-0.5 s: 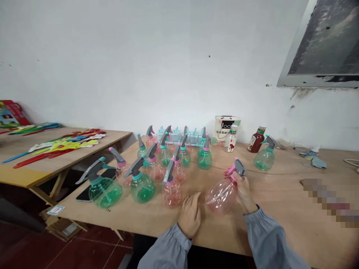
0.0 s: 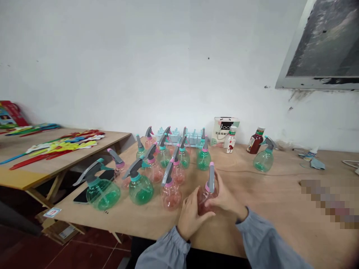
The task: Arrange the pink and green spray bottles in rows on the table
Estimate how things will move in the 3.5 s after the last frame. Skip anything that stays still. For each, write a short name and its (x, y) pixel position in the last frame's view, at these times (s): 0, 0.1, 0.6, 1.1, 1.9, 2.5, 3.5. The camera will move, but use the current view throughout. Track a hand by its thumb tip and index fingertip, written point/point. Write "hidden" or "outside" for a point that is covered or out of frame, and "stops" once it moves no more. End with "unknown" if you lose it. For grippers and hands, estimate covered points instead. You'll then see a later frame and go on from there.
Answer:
green spray bottle with grey trigger: (264, 157) (264, 157) (255, 159) (254, 206) (242, 198) (247, 191) (276, 170)
left hand: (212, 213)/(200, 186) (208, 208)/(197, 184) stops
right hand: (208, 195)/(212, 170) (227, 175)/(230, 166) (254, 151)/(264, 147) (262, 177)/(248, 173) (251, 174)/(241, 168) (249, 173)/(247, 166) (266, 175)/(284, 172)

